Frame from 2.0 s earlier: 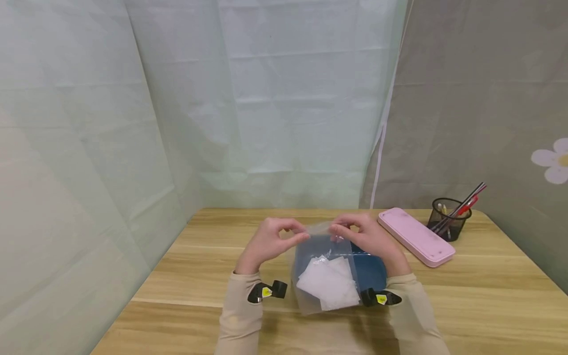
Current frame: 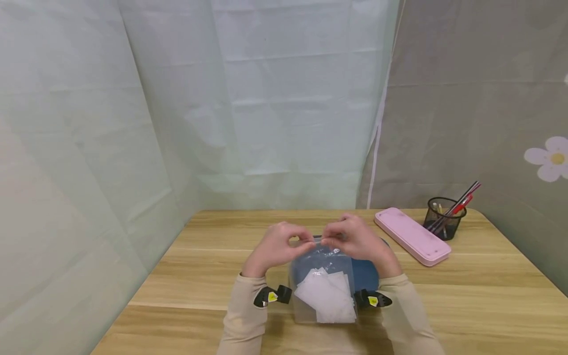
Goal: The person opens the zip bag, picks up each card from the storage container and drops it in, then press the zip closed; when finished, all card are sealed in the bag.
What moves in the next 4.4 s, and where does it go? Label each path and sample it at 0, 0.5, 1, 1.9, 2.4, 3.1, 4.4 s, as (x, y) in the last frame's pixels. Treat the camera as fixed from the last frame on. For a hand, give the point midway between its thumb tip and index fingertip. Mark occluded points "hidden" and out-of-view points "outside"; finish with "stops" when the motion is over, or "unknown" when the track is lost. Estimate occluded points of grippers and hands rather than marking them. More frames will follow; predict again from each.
clear zip bag with white cards: (323, 281) (321, 281) (321, 282) (314, 277) (314, 264) (320, 228) (271, 210)
left hand: (305, 247) (303, 245) (306, 246) (294, 242) (294, 227) (288, 233) (247, 225)
right hand: (314, 245) (310, 245) (309, 246) (319, 243) (324, 230) (344, 207) (373, 240)

